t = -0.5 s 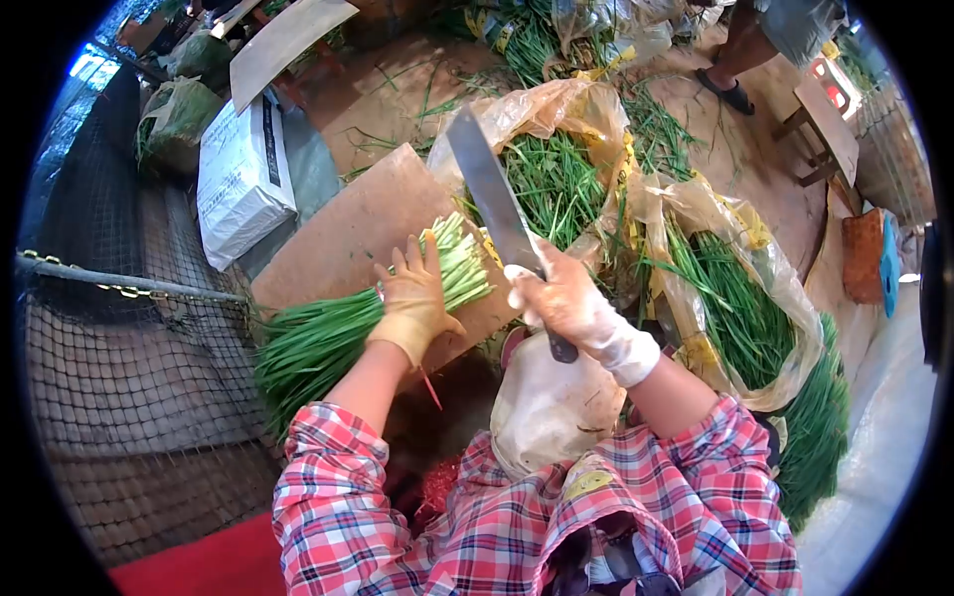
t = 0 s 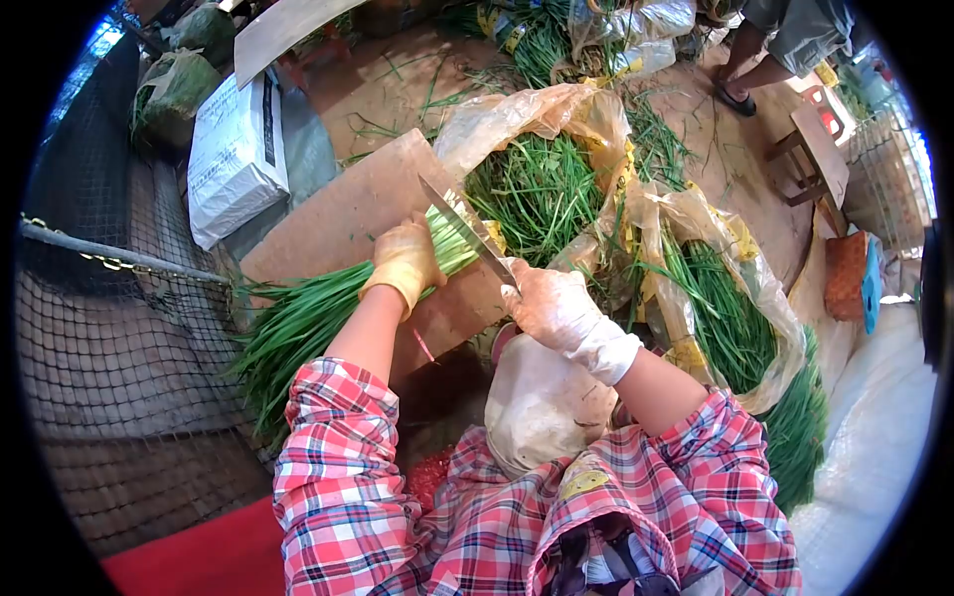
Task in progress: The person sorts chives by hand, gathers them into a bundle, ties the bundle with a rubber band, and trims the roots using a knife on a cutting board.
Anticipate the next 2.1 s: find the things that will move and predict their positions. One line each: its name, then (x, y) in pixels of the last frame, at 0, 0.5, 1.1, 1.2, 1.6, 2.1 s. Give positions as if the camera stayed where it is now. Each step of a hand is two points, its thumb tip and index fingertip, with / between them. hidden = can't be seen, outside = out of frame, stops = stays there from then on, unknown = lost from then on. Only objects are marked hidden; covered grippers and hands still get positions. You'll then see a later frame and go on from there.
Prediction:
tied bundle of green chives: (350, 295) (352, 294) (355, 291) (352, 291) (346, 298) (310, 335)
steel cleaver with dark handle: (480, 241) (475, 245) (502, 209) (511, 187) (405, 163) (315, 220)
left hand: (439, 280)/(416, 223) (436, 277)/(417, 226) (440, 277)/(415, 213) (439, 285)/(410, 208) (389, 341)/(349, 258) (377, 336)/(344, 276)
right hand: (507, 290)/(517, 276) (500, 277)/(512, 278) (514, 243)/(521, 239) (525, 228)/(538, 216) (417, 182)/(415, 163) (381, 305)/(318, 256)

